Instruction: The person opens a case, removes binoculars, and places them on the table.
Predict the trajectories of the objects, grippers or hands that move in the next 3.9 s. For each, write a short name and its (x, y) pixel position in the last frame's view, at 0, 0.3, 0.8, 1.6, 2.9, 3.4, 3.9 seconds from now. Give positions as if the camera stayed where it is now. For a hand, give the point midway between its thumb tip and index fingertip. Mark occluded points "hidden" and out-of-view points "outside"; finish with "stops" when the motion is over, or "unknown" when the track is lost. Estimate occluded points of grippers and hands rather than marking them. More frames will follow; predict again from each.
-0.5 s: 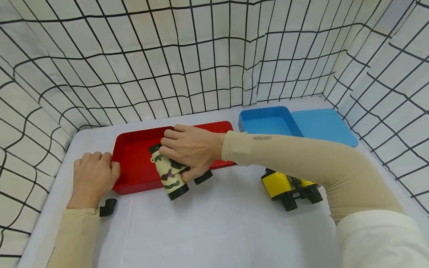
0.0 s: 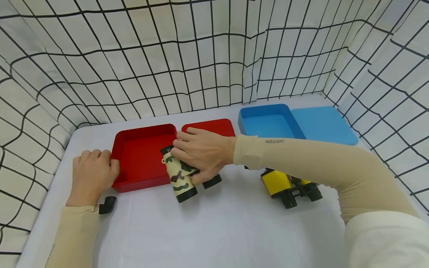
camouflage binoculars: (190, 170) (197, 170) (204, 173) (212, 182) (214, 199) stops
right hand: (176, 166) (183, 167) (191, 171) (199, 180) (200, 195) (199, 196) (199, 191)

